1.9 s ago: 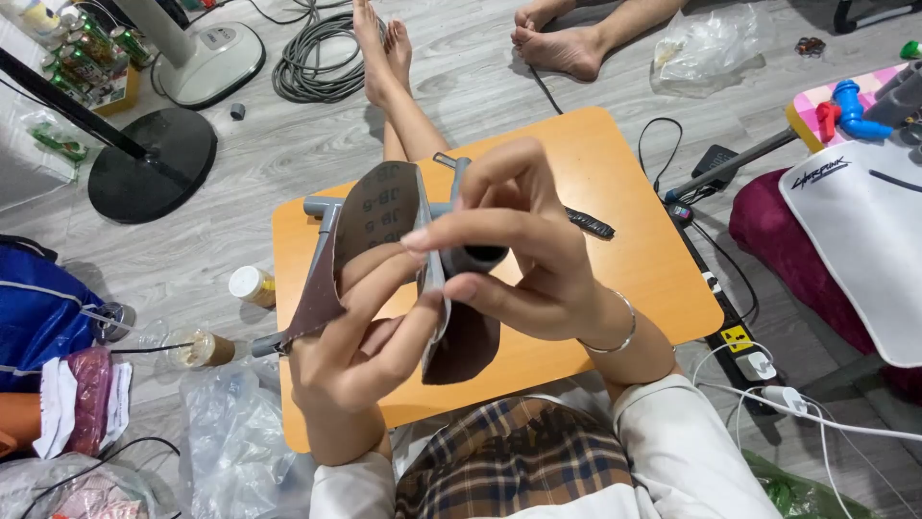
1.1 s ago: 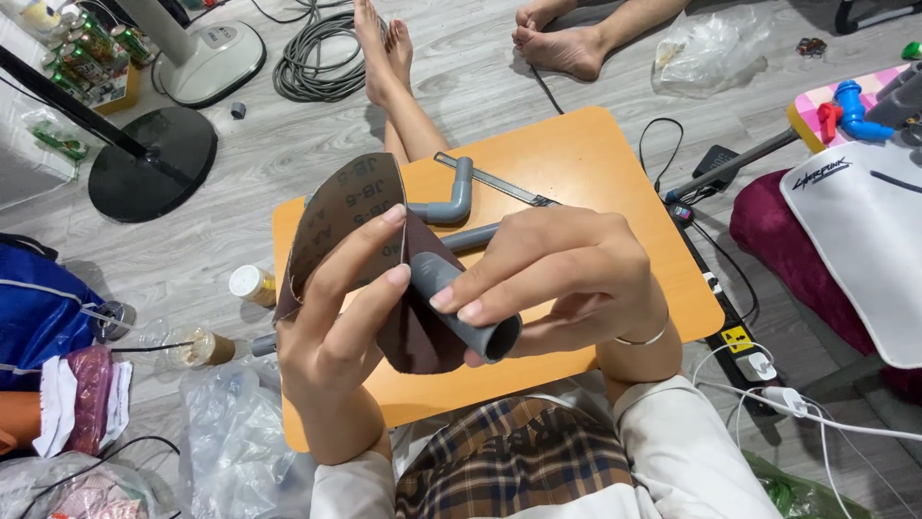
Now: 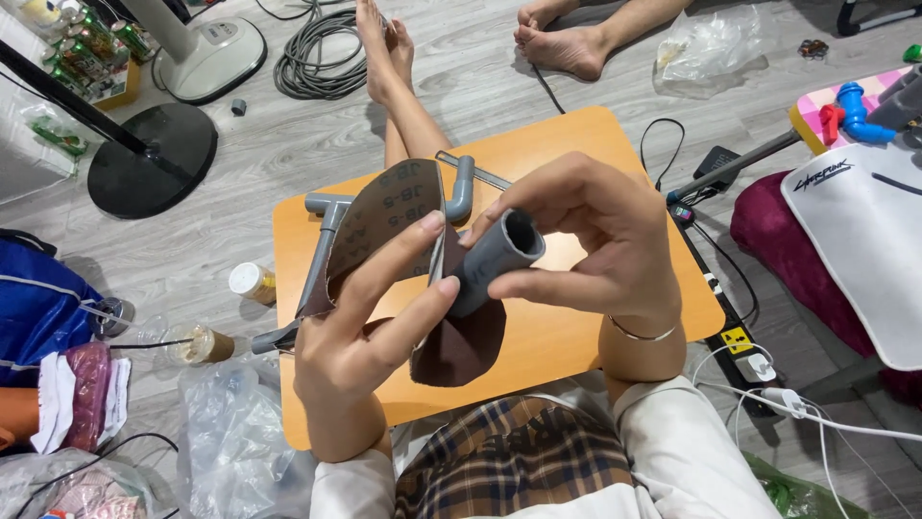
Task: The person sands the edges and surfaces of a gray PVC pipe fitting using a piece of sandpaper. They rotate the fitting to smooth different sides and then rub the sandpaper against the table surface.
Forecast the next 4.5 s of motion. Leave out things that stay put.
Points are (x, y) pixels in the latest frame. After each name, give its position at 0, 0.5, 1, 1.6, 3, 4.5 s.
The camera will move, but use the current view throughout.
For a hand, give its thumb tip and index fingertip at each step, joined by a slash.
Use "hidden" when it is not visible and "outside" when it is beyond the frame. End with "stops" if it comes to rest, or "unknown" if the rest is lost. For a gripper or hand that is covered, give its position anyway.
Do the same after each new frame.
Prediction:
short gray PVC pipe: (491, 259) (489, 251) (518, 232) (498, 230) (536, 277) (524, 167)
maroon sandpaper sheet: (411, 262) (414, 262) (418, 260) (419, 257) (387, 248) (422, 272)
left hand: (463, 283)/(459, 286) (469, 286)/(468, 282) (450, 287)/(451, 271) (468, 290)/(472, 276) (436, 288)/(426, 289) (463, 316)/(461, 312)
right hand: (493, 301)/(510, 210) (481, 291)/(506, 208) (523, 260)/(575, 174) (481, 263)/(519, 190) (545, 328)/(589, 224) (507, 188)/(568, 129)

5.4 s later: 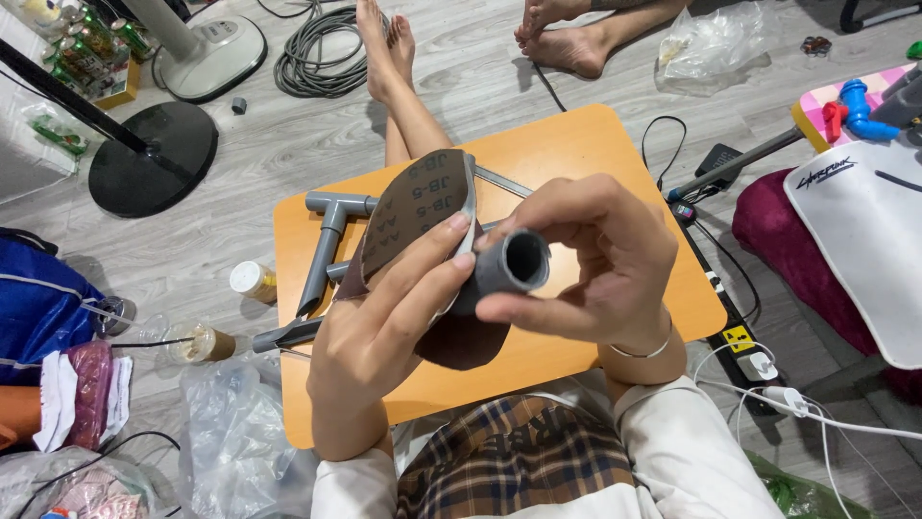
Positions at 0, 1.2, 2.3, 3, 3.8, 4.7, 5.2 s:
short gray PVC pipe: (504, 268) (514, 261) (552, 240) (502, 259) (510, 254) (523, 261) (539, 281)
left hand: (468, 284)/(468, 257) (460, 278)/(458, 257) (461, 283)/(456, 250) (467, 293)/(457, 262) (470, 295)/(465, 273) (468, 294)/(467, 267) (449, 285)/(435, 256)
right hand: (481, 312)/(530, 221) (490, 303)/(538, 216) (556, 275)/(627, 186) (474, 291)/(529, 216) (480, 289)/(531, 213) (496, 300)/(548, 221) (520, 322)/(573, 233)

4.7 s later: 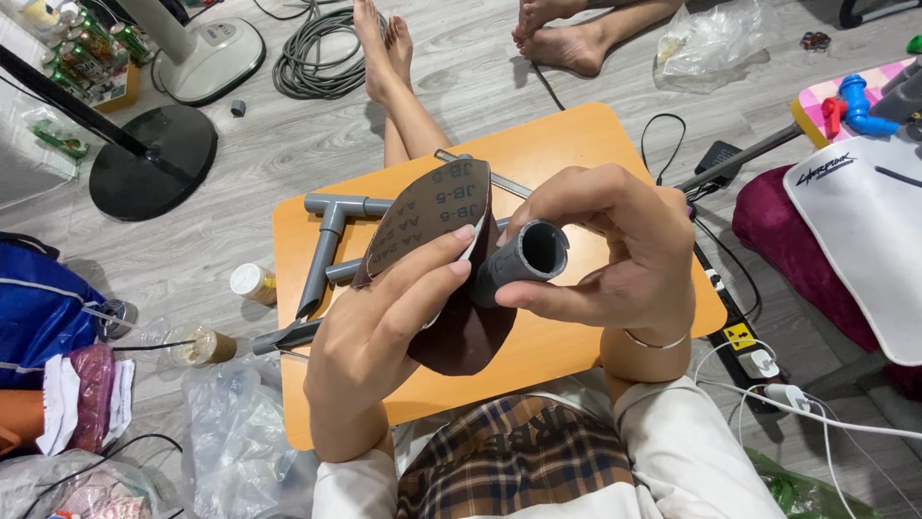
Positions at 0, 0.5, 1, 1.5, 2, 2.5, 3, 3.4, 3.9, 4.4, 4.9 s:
short gray PVC pipe: (520, 259) (536, 279) (505, 281) (449, 228) (494, 178) (523, 186) (517, 194) (515, 201) (515, 204) (532, 207) (535, 218)
maroon sandpaper sheet: (436, 259) (426, 253) (398, 263) (377, 257) (447, 308) (446, 317) (448, 330) (444, 322) (442, 321) (435, 318) (411, 222)
left hand: (465, 293)/(464, 266) (447, 284)/(431, 255) (388, 328)/(347, 224) (267, 240)/(341, 175) (444, 249)/(433, 212) (490, 308)/(480, 287) (490, 306)/(468, 299) (472, 301)/(459, 290) (474, 305)/(458, 290) (465, 304)/(474, 288) (370, 207)/(400, 206)
right hand: (493, 299)/(545, 218) (517, 321)/(569, 230) (508, 343)/(569, 250) (460, 277)/(511, 262) (496, 235)/(560, 189) (518, 238)/(611, 191) (513, 251)/(589, 198) (509, 252)/(587, 199) (509, 253)/(588, 199) (525, 255)/(618, 197) (525, 259)/(616, 198)

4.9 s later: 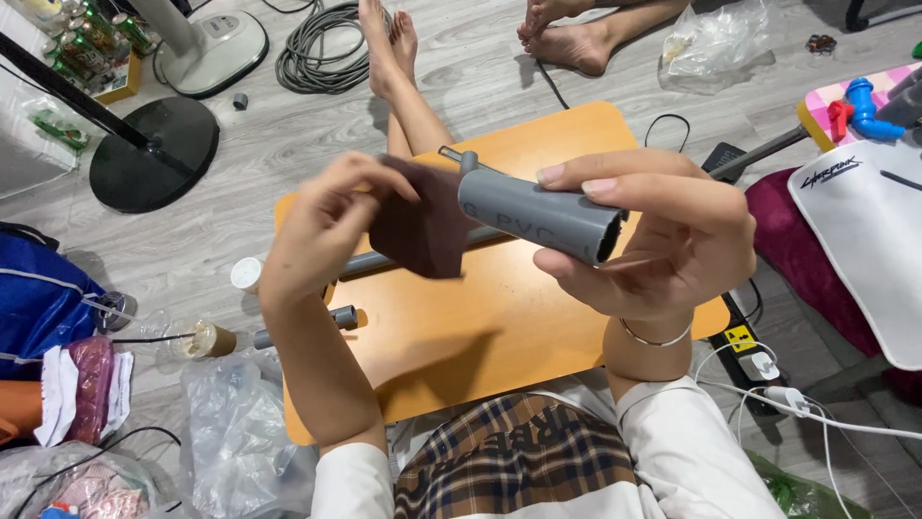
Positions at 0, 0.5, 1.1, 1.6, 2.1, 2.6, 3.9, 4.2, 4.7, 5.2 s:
short gray PVC pipe: (542, 213) (490, 210) (456, 239) (452, 226) (443, 237) (447, 236) (472, 236) (453, 242) (455, 263) (482, 254)
maroon sandpaper sheet: (418, 216) (413, 196) (424, 176) (440, 175) (437, 182) (433, 178) (396, 188) (395, 193) (391, 203) (409, 207)
left hand: (375, 202)/(405, 201) (384, 193)/(403, 156) (368, 191)/(405, 99) (312, 171)/(408, 100) (292, 172)/(412, 109) (303, 184)/(411, 112) (398, 282)/(357, 145) (339, 284)/(355, 158) (288, 322)/(348, 171) (274, 288)/(368, 150)
right hand: (531, 255)/(624, 193) (474, 241)/(514, 181) (457, 271)/(439, 217) (449, 255)/(442, 203) (440, 269)/(437, 222) (439, 268)/(438, 219) (454, 250)/(465, 239) (444, 268)/(436, 229) (449, 308)/(441, 258) (470, 292)/(497, 265)

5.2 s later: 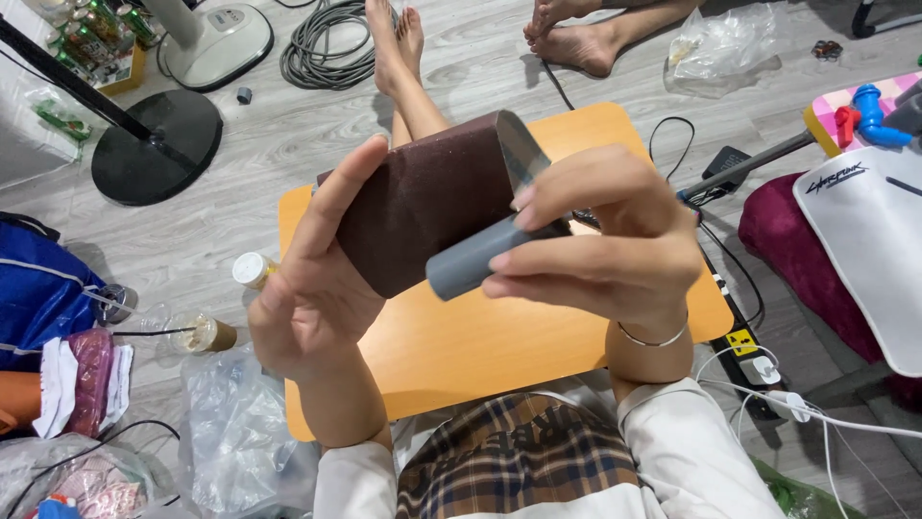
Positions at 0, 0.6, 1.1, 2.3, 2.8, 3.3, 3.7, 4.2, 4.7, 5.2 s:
short gray PVC pipe: (493, 252) (514, 231) (512, 236) (532, 194) (537, 195) (553, 201) (553, 197) (546, 194) (539, 197) (533, 199)
maroon sandpaper sheet: (429, 202) (418, 202) (419, 192) (433, 223) (446, 240) (434, 220) stops
left hand: (285, 282)/(380, 146) (310, 284)/(370, 149) (327, 285)/(361, 144) (427, 256)/(406, 183) (430, 271)/(413, 197) (426, 253)/(409, 176) stops
right hand: (479, 291)/(508, 263) (509, 271)/(518, 231) (504, 268)/(517, 230) (516, 228)/(541, 187) (528, 227)/(550, 191) (547, 228)/(567, 162) (557, 221)/(569, 162) (530, 225)/(569, 163) (521, 236)/(564, 175) (516, 235)/(558, 184)

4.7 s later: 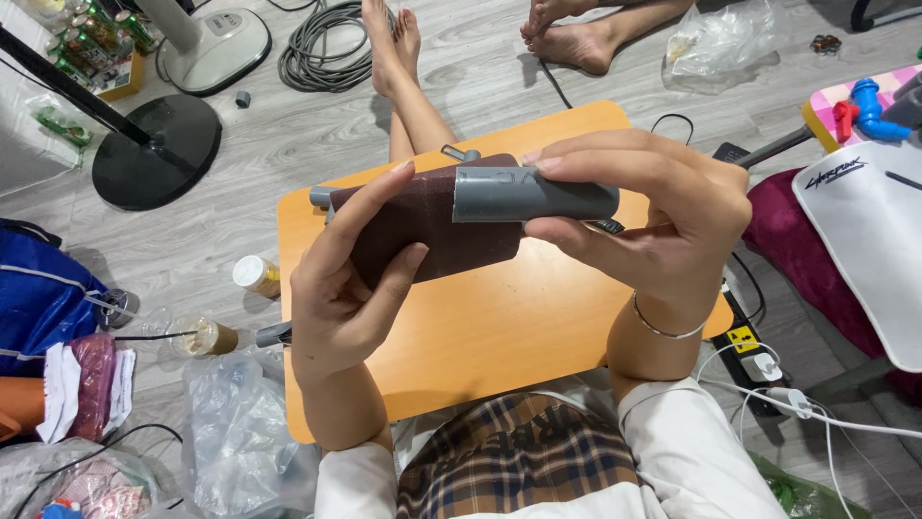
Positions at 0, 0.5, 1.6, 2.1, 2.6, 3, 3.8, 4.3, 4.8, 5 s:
short gray PVC pipe: (534, 195) (529, 196) (524, 210) (521, 206) (515, 214) (523, 211) (531, 203) (518, 196) (486, 205) (486, 200)
maroon sandpaper sheet: (428, 222) (426, 222) (427, 219) (426, 218) (426, 229) (417, 218) (412, 204) (409, 202) (413, 199) (415, 190)
left hand: (421, 253)/(398, 175) (419, 255)/(397, 175) (421, 250)/(396, 173) (419, 249)/(402, 172) (409, 249)/(387, 174) (402, 245)/(376, 174) (396, 241)/(383, 186) (398, 240)/(381, 184) (406, 244)/(398, 182) (397, 258)/(402, 172)
right hand: (517, 234)/(559, 172) (512, 233)/(553, 181) (524, 235)/(536, 215) (513, 224)/(516, 207) (529, 228)/(518, 217) (540, 223)/(534, 215) (542, 224)/(533, 209) (529, 210)/(522, 199) (506, 221)/(488, 210) (508, 217)/(486, 204)

